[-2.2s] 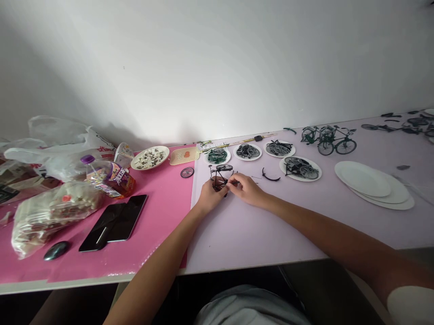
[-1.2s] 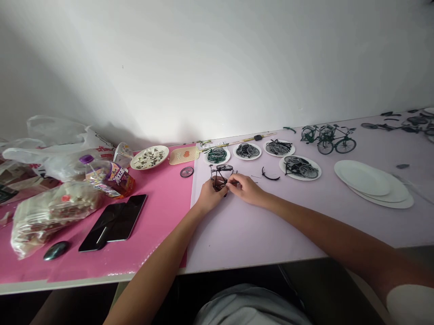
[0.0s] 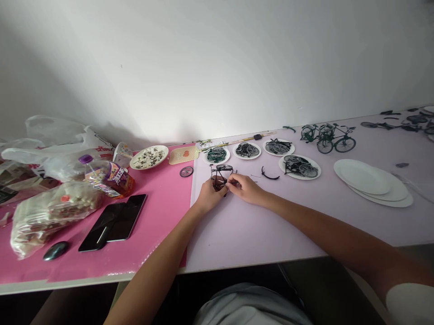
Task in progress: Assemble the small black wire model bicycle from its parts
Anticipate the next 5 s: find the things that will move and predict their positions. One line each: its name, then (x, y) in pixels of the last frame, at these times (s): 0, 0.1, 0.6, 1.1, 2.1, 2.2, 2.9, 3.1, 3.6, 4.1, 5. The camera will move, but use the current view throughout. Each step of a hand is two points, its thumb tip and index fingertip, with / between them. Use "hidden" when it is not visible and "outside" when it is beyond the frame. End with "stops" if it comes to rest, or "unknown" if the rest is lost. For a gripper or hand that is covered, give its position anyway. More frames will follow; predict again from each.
right hand: (228, 185)/(229, 188) (228, 185)/(229, 188) (228, 186)/(229, 188) (228, 185)/(229, 187) (231, 177)/(230, 182) (232, 175)/(229, 179) (228, 179)/(229, 180) (227, 179)/(232, 182) (228, 179)/(228, 181) stops

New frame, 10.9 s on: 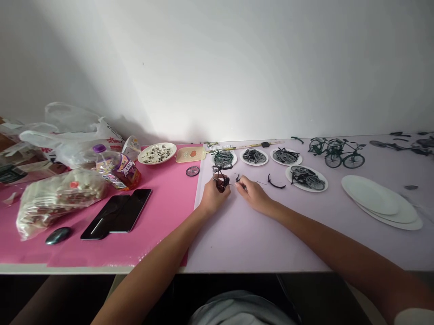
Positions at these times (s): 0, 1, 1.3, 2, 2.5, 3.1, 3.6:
small black wire model bicycle: (221, 180) (222, 177) (226, 177) (232, 175) stops
left hand: (229, 188)/(226, 179) (228, 185)/(227, 179) (231, 185)/(231, 181) (231, 186)/(231, 187) stops
right hand: (236, 185)/(243, 190) (236, 184)/(239, 186) (240, 182)/(239, 181) stops

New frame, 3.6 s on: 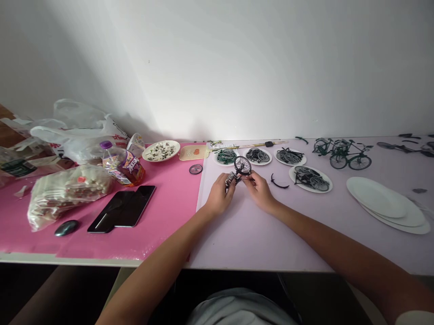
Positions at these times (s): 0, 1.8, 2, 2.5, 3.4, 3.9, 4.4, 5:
small black wire model bicycle: (235, 174) (230, 173) (225, 177) (221, 175) (223, 176) (225, 175) (230, 175) (232, 175)
right hand: (242, 178)/(240, 178) (237, 182)/(236, 182) (236, 184)/(235, 184) (248, 172)/(245, 173) (248, 178)/(245, 178) (243, 180)/(242, 179) (241, 181)/(241, 182) (239, 183)/(245, 187)

